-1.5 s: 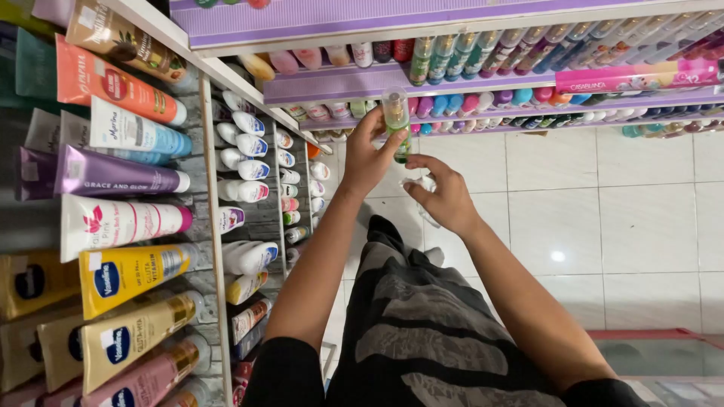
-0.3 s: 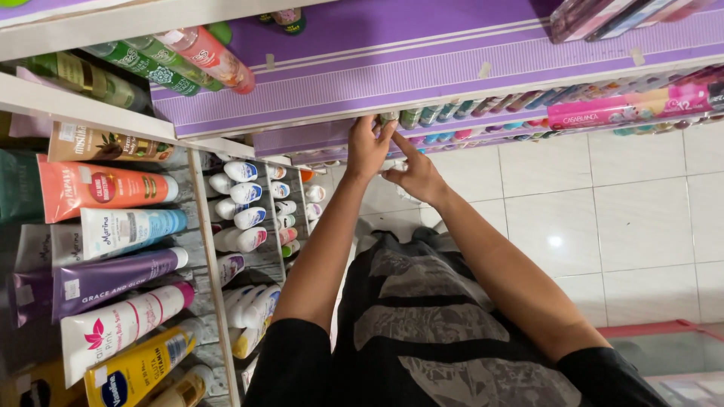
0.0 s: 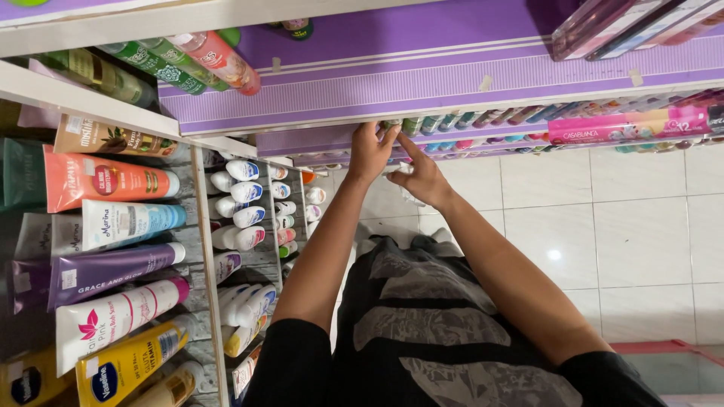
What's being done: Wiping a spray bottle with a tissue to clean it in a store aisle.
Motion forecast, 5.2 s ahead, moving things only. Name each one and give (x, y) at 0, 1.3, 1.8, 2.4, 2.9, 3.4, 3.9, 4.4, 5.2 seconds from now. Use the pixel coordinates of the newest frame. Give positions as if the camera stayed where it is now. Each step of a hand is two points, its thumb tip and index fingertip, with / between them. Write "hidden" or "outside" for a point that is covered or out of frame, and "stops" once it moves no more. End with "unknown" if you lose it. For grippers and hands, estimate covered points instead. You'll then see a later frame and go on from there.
green spray bottle with clear cap: (388, 127) hidden (406, 148) stops
green spray bottle with clear cap: (296, 26) (296, 26) (296, 26) (323, 71) (319, 141) (345, 183) (488, 270) (509, 335) (476, 256)
crumpled white tissue: (403, 172) (373, 164) (359, 90) (357, 88) (357, 188) (408, 204) (529, 286) (545, 331) (499, 250)
left hand: (402, 128)/(389, 113) (308, 160)/(309, 147) (304, 152)/(308, 137) (305, 147)/(309, 136) (332, 166)/(326, 118) (347, 184)/(355, 148) (477, 259)/(479, 217) (496, 313)/(501, 279) (467, 245)/(470, 231)
right hand: (388, 174)/(395, 134) (342, 164)/(337, 155) (332, 86)/(344, 59) (329, 80)/(338, 70) (321, 192)/(330, 174) (373, 211)/(385, 191) (501, 263)/(505, 258) (524, 316)/(523, 308) (486, 241)/(487, 235)

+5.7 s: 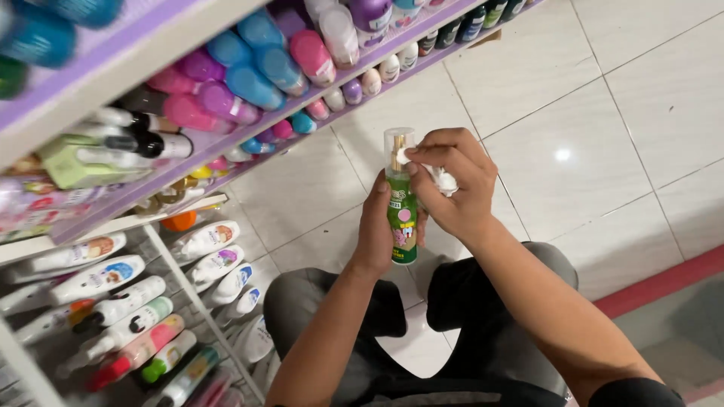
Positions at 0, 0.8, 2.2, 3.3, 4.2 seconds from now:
green spray bottle with clear cap: (402, 198) (396, 182) (403, 195) (403, 187) (402, 187)
crumpled white tissue: (439, 177) (430, 157) (450, 184) (451, 169) (452, 161)
left hand: (382, 180)/(409, 160) (382, 165)/(392, 151) (383, 174)/(410, 165) (385, 168)/(409, 154) (393, 169)/(404, 159)
right hand: (411, 159)/(408, 155) (408, 146)/(408, 139) (421, 164)/(421, 164) (426, 161)/(423, 157) (425, 146)/(425, 141)

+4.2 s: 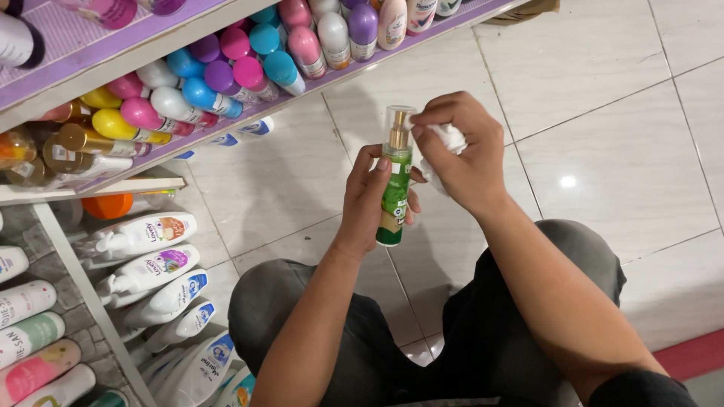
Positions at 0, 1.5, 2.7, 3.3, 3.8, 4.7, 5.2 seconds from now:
crumpled white tissue: (446, 142) (452, 147) (453, 157) (438, 168) (450, 162) (458, 151) (465, 150)
left hand: (383, 158)/(395, 149) (377, 158)/(409, 153) (390, 162)/(409, 157) (372, 160)/(401, 160) (379, 163)/(415, 157) (385, 159)/(412, 156) (386, 158)/(426, 167)
right hand: (415, 128)/(414, 122) (423, 134)/(424, 129) (419, 148)/(424, 144) (408, 169)/(409, 165) (414, 160)/(417, 153) (424, 141)/(428, 135) (431, 138)/(436, 134)

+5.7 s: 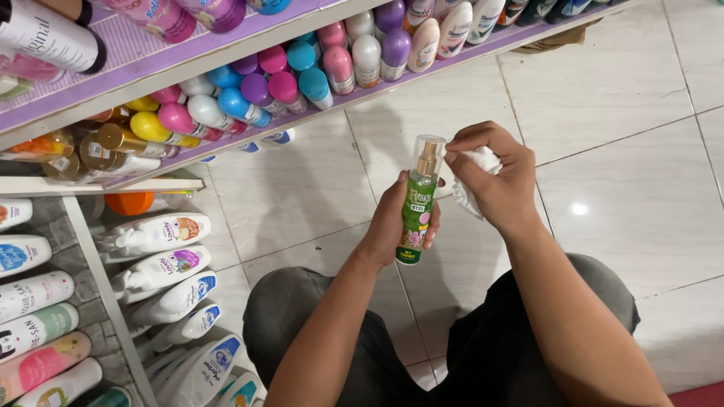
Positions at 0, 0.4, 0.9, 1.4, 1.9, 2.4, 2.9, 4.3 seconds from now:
crumpled white tissue: (477, 168) (463, 184) (463, 186) (465, 179) (466, 179) (467, 176) (477, 165) (460, 177)
left hand: (400, 170)/(441, 191) (389, 170)/(418, 168) (394, 166)/(429, 184) (396, 167)/(439, 191) (396, 168)/(436, 197) (400, 167)/(436, 188) (413, 173)/(423, 170) (395, 167)/(426, 165)
right hand: (444, 157)/(448, 151) (432, 188)/(431, 183) (430, 189)/(431, 184) (430, 174)/(436, 171) (431, 175)/(435, 170) (437, 162)/(439, 159) (446, 153)/(448, 146) (433, 170)/(434, 164)

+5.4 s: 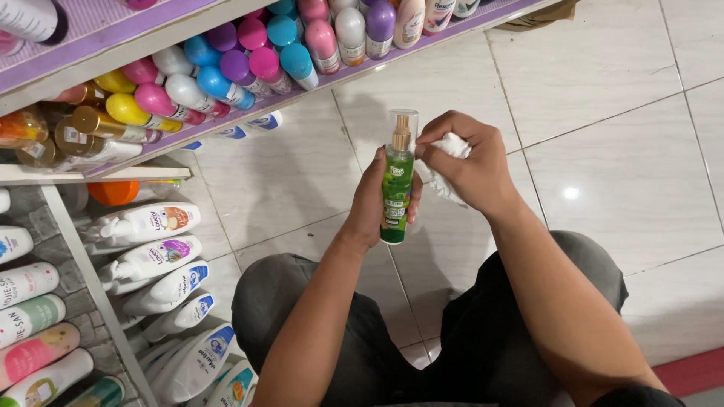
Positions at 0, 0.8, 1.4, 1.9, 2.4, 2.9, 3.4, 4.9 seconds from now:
green spray bottle with clear cap: (398, 179) (399, 191) (404, 191) (409, 193) (415, 195) (421, 194) (402, 191) (378, 168)
crumpled white tissue: (448, 154) (453, 165) (459, 166) (460, 171) (466, 172) (494, 124) (460, 141) (457, 144)
left hand: (377, 148)/(419, 165) (373, 149)/(418, 187) (388, 160)/(405, 164) (385, 156)/(427, 194) (389, 157)/(417, 153) (422, 169)/(432, 163) (402, 165)/(410, 161) (404, 168)/(367, 157)
right hand: (416, 152)/(419, 144) (416, 166)/(419, 158) (422, 170)/(427, 161) (425, 168)/(428, 163) (430, 167)/(432, 163) (469, 105)/(468, 99) (420, 143)/(422, 127) (427, 145)/(420, 143)

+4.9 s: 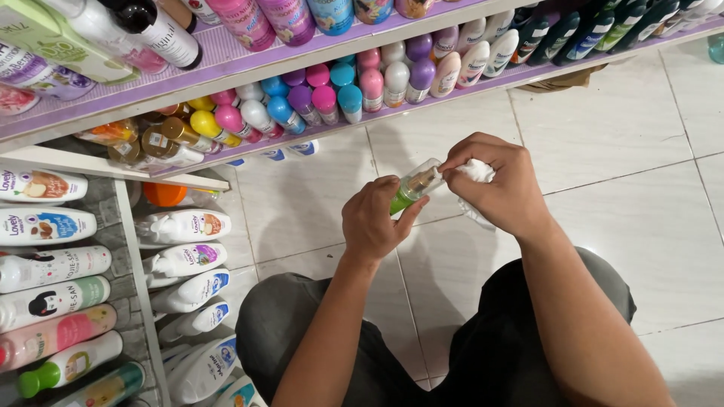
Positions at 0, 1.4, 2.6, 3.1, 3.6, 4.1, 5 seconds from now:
green spray bottle with clear cap: (405, 194) (413, 208) (414, 180) (417, 177) (421, 175) (432, 175) (437, 171)
crumpled white tissue: (475, 177) (444, 191) (467, 163) (461, 174) (462, 184) (475, 179) (491, 177)
left hand: (427, 197)/(397, 184) (397, 177)/(409, 185) (394, 141)/(436, 159) (397, 142)/(415, 151) (399, 143)/(411, 150) (421, 141)/(423, 145) (425, 148)/(436, 120)
right hand: (449, 177)/(444, 174) (420, 181)/(418, 177) (441, 158)/(438, 154) (436, 166)/(433, 163) (434, 169)/(431, 170) (451, 163)/(445, 163) (458, 158)/(461, 154)

